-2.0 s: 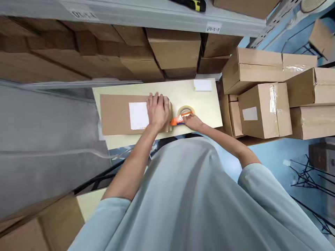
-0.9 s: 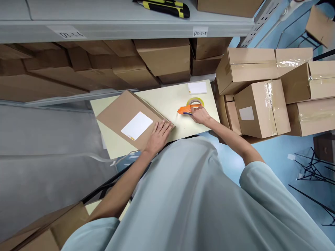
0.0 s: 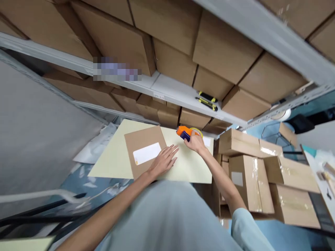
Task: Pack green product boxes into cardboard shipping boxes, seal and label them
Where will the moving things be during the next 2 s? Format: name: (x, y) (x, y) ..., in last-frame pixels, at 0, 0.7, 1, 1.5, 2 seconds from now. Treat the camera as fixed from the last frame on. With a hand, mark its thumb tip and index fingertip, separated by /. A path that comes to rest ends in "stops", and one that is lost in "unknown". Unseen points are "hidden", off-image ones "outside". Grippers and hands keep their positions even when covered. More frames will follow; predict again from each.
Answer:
orange and blue tape dispenser: (188, 134) (168, 83) (168, 86) (172, 88) hidden
left hand: (176, 156)/(180, 148) (170, 99)/(169, 85) (171, 107)/(170, 94) (140, 161)/(124, 151) (152, 166)/(133, 160)
right hand: (186, 138)/(191, 132) (167, 85)/(167, 85) (167, 87)/(169, 83) (184, 151)/(184, 147) (183, 157)/(183, 159)

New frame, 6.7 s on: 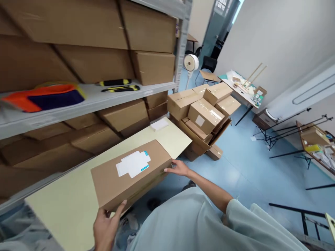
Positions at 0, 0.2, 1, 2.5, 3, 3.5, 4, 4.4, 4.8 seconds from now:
brown cardboard shipping box with white labels: (132, 174) (160, 160) (235, 165) (207, 162) stops
left hand: (125, 199)/(115, 199) (151, 180)/(141, 180) (225, 160)/(223, 160) (216, 157)/(212, 154) (208, 157)/(204, 157) (179, 166)/(175, 165) outside unknown

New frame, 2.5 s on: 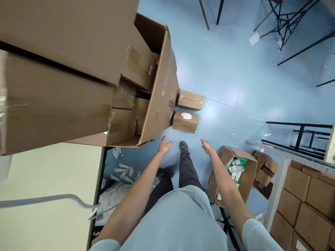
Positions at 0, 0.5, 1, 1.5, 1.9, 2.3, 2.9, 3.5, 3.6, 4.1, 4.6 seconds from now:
left hand: (173, 143)/(166, 137) (141, 175)/(138, 172) outside outside outside outside unknown
right hand: (200, 139)/(198, 138) (191, 153)/(188, 153) outside/(73, 248) unknown

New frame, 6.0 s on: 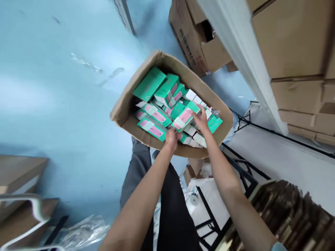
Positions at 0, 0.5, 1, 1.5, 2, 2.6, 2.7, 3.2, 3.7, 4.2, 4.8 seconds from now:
green and pink product box: (186, 117) (273, 236) hidden hidden hidden outside outside outside outside outside outside
right hand: (190, 110)/(195, 103) outside/(296, 218) unknown

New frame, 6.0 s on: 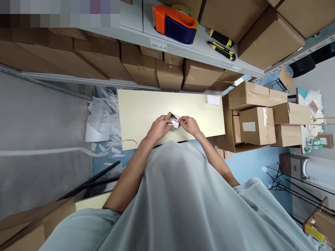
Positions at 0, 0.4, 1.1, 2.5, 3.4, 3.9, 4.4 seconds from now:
green and pink product box: (174, 122) (174, 124) (170, 123) (156, 112) (161, 113) (165, 113) (165, 113)
pale blue-white cylindrical bottle: hidden hidden hidden (182, 106) (178, 106) (170, 103) (168, 105)
left hand: (172, 125)/(173, 124) (168, 124)/(172, 122) (173, 120)/(173, 116) (158, 106)/(155, 99) (155, 108)/(161, 106) (169, 110)/(171, 108) (171, 112)/(165, 106)
right hand: (179, 120)/(177, 122) (175, 123)/(178, 119) (176, 111)/(176, 114) (192, 104)/(194, 101) (186, 105)/(191, 101) (181, 107)/(176, 111) (167, 123)/(175, 112)

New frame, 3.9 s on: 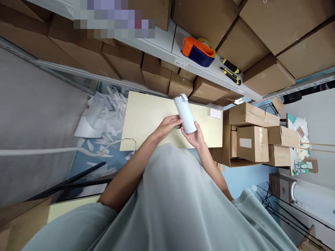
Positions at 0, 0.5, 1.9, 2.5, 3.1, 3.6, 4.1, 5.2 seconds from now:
pale blue-white cylindrical bottle: (185, 114) (182, 115) (190, 124) (193, 122) (197, 121) (189, 124) (185, 120) (180, 121)
left hand: (185, 120)/(184, 118) (186, 122)/(178, 115) (191, 126)/(189, 123) (189, 124)/(181, 113) (179, 121)/(174, 117) (178, 126)/(177, 119) (178, 129)/(180, 119) (178, 126)/(179, 125)
right hand: (193, 119)/(187, 121) (179, 131)/(186, 122) (193, 136)/(183, 132) (187, 135)/(188, 127) (199, 136)/(201, 124) (197, 132)/(195, 122) (185, 123)/(187, 114) (187, 125)/(182, 122)

